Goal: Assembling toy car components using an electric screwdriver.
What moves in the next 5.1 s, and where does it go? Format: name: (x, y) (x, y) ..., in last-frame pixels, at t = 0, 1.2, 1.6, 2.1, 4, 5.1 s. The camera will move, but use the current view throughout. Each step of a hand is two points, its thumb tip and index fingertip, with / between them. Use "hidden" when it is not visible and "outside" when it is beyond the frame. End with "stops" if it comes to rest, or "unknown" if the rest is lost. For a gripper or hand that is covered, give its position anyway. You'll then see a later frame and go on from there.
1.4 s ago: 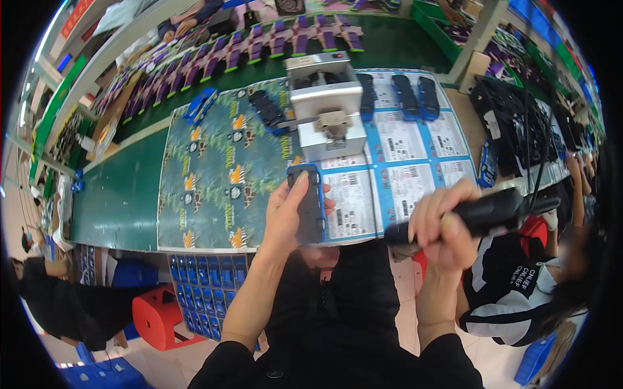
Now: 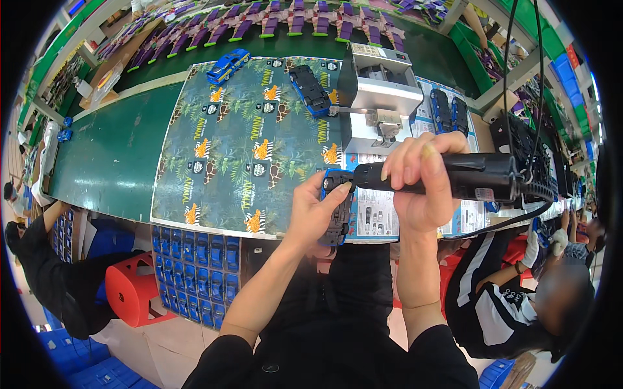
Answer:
black electric screwdriver: (443, 177) (480, 123) (427, 86) (419, 202) (441, 198) (473, 244)
blue toy car: (336, 206) (302, 182) (302, 185) (308, 184) (269, 165) (67, 136)
left hand: (347, 186)/(349, 183) (306, 173)/(302, 155) (310, 179)/(303, 153) (319, 178)/(309, 155) (300, 198)/(303, 155) (464, 156)/(466, 141)
right hand: (423, 154)/(430, 151) (464, 92)/(464, 98) (390, 68)/(402, 83) (410, 202)/(413, 185) (417, 186)/(429, 183) (437, 251)/(448, 240)

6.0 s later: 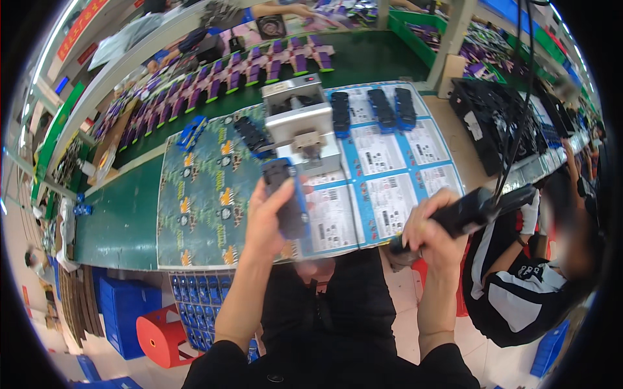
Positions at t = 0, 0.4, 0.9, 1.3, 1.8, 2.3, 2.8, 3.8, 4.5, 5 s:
black electric screwdriver: (456, 219) (328, 119) (314, 119) (295, 185) (287, 190) (299, 196) (325, 114) (287, 217) (285, 217) (339, 211)
blue toy car: (286, 198) (177, 240) (153, 238) (150, 233) (151, 222) (164, 230) (178, 220) (146, 231) (153, 220) (126, 234)
left hand: (289, 183)/(290, 172) (273, 209)/(277, 202) (281, 209)/(283, 199) (286, 210)/(285, 200) (288, 213)/(288, 204) (291, 215)/(291, 206) (268, 212)/(257, 184) (274, 209)/(270, 192) (273, 207)/(272, 191) (258, 193)/(259, 186)
right hand: (420, 229)/(427, 217) (292, 109)/(305, 112) (282, 111)/(298, 120) (278, 172)/(290, 161) (258, 184)/(278, 183) (268, 193)/(288, 187) (293, 104)/(307, 103) (255, 217)/(271, 213) (251, 227)/(272, 215) (316, 205)/(326, 199)

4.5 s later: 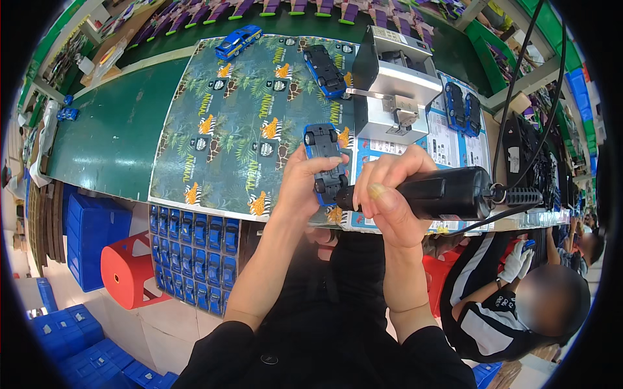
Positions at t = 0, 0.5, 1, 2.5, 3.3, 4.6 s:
black electric screwdriver: (421, 194) (444, 200) (443, 189) (524, 227) (471, 122) (461, 177)
blue toy car: (326, 163) (286, 155) (123, 164) (53, 164) stops
blue toy car: hidden hidden hidden (357, 178) (349, 192) (350, 196)
left hand: (335, 160)/(333, 140) (336, 140)/(324, 130) (171, 172)/(154, 124) (360, 148)/(367, 149) (361, 168)/(362, 162) (367, 178)/(367, 173)
right hand: (370, 192)/(391, 183) (425, 185)/(430, 181) (437, 170)/(440, 173) (534, 221)/(528, 215) (445, 92)/(450, 107) (457, 154)/(454, 156)

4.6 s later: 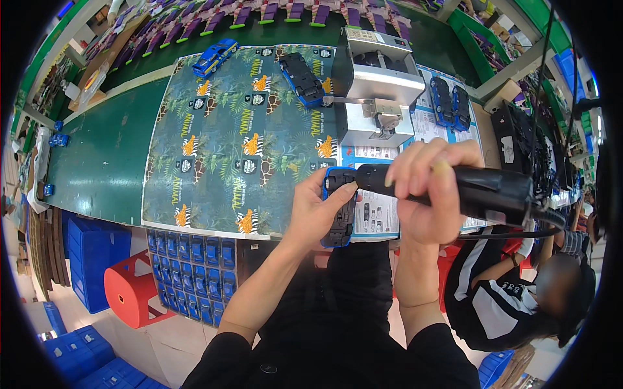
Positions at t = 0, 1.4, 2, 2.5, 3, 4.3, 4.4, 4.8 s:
black electric screwdriver: (448, 187) (448, 89) (454, 231) (430, 233) (427, 233) (458, 224) (458, 232) (486, 255)
blue toy car: (338, 206) (376, 224) (336, 278) (320, 288) (276, 283) (37, 174) (37, 174) hidden
left hand: (354, 187)/(354, 181) (323, 180)/(319, 152) (339, 186)/(324, 148) (345, 184)/(334, 157) (352, 184)/(341, 157) (280, 183)/(273, 153) (340, 197)/(348, 175) (437, 178)/(422, 143)
right hand: (441, 163)/(439, 164) (408, 57)/(418, 71) (452, 236)/(443, 213) (367, 247)/(399, 230) (385, 257)/(406, 229) (449, 215)/(451, 208) (429, 228)/(440, 219) (450, 264)/(460, 246)

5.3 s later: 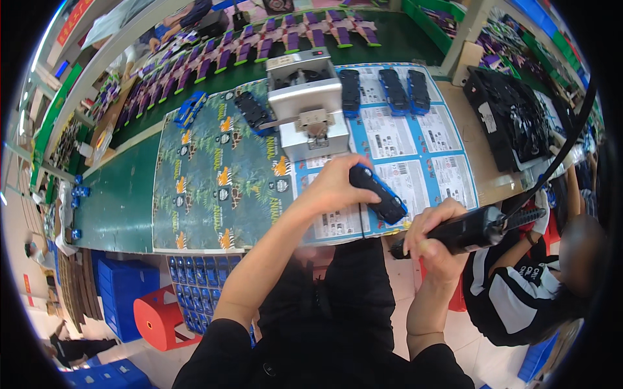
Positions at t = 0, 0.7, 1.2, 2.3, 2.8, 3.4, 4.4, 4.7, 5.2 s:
black electric screwdriver: (456, 233) (336, 95) (319, 101) (317, 152) (300, 170) (352, 101) (323, 190) (271, 220) (270, 223)
blue toy car: (378, 194) (220, 200) (229, 207) (249, 192) (237, 201) (228, 206) (237, 211) (230, 211) (232, 210)
left hand: (376, 200)/(369, 170) (227, 193)/(238, 181) (251, 186)/(258, 180) (285, 187)/(279, 178) (271, 185)/(267, 180) (264, 202)/(256, 179) (276, 193)/(269, 176) (272, 198)/(264, 181) (273, 197)/(268, 182)
right hand: (417, 246)/(429, 227) (297, 83)/(314, 83) (290, 88)/(306, 89) (299, 132)/(309, 147) (313, 135)/(309, 143) (318, 78)/(335, 80) (338, 139)/(331, 142) (277, 208)/(272, 190) (257, 230)/(273, 207)

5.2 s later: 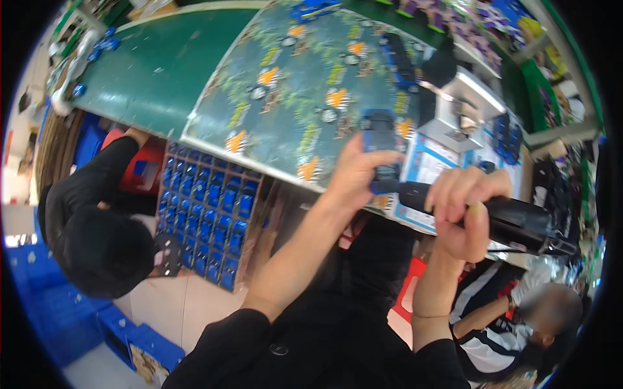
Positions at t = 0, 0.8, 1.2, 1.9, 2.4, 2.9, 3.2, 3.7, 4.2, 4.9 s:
black electric screwdriver: (482, 212) (456, 220) (492, 227) (488, 214) (488, 209) (487, 205) (490, 204) (488, 206) (489, 208) (497, 192)
blue toy car: (381, 151) (388, 150) (386, 144) (373, 136) (378, 131) (414, 118) (355, 115) (261, 86) (161, 80) hidden
blue toy car with yellow markings: (316, 8) (316, 8) (316, 8) (316, 8) (316, 8) (316, 8) (316, 8) (316, 8) (327, 7) (227, 234)
left hand: (397, 156)/(391, 136) (406, 157)/(402, 134) (381, 119)/(394, 126) (337, 104)/(395, 110) (339, 98)/(395, 107) (418, 133)/(415, 103) (403, 157)/(396, 116) (267, 114)/(259, 74) (337, 15)/outside (230, 234)/(221, 229)
right hand: (472, 212)/(479, 195) (461, 238)/(463, 212) (524, 249)/(515, 228) (473, 193)/(481, 194) unknown

